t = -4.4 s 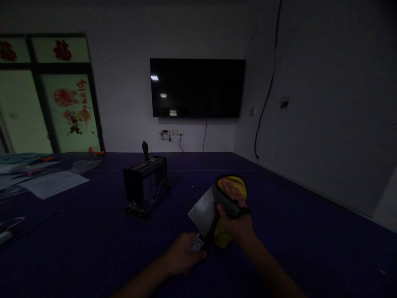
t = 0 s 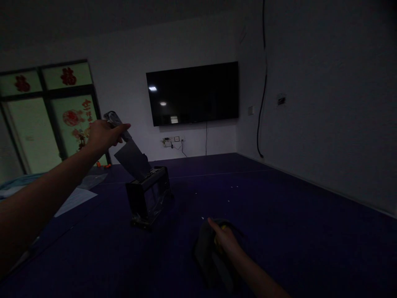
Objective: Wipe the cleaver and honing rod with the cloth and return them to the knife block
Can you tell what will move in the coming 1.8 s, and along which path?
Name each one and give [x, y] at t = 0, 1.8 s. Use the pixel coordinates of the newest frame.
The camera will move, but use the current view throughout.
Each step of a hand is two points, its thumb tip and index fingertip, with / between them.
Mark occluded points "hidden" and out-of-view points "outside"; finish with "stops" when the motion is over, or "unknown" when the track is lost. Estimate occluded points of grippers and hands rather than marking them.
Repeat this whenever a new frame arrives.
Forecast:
steel cleaver: [128, 152] [150, 164]
left hand: [129, 127]/[121, 138] [157, 162]/[149, 170]

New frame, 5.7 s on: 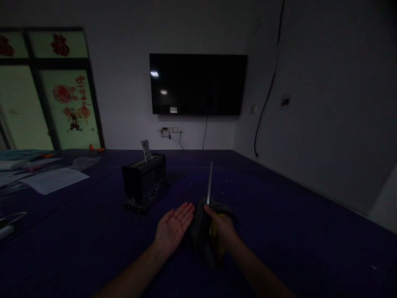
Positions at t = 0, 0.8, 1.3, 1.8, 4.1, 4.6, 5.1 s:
black-handled honing rod: [209, 194] [200, 194] [202, 194] [199, 196] [208, 200] stops
grey and yellow cloth: [210, 233] [211, 233] [210, 233] hidden hidden [202, 242] [202, 241]
left hand: [178, 210]/[187, 206] [203, 229]/[195, 231] [200, 224]/[197, 229] [195, 219]/[196, 226] [199, 227]/[200, 237] [197, 227]/[199, 232] [198, 227]/[198, 232]
right hand: [204, 206]/[203, 206] [195, 216]/[197, 215] [194, 217]/[197, 217] unknown

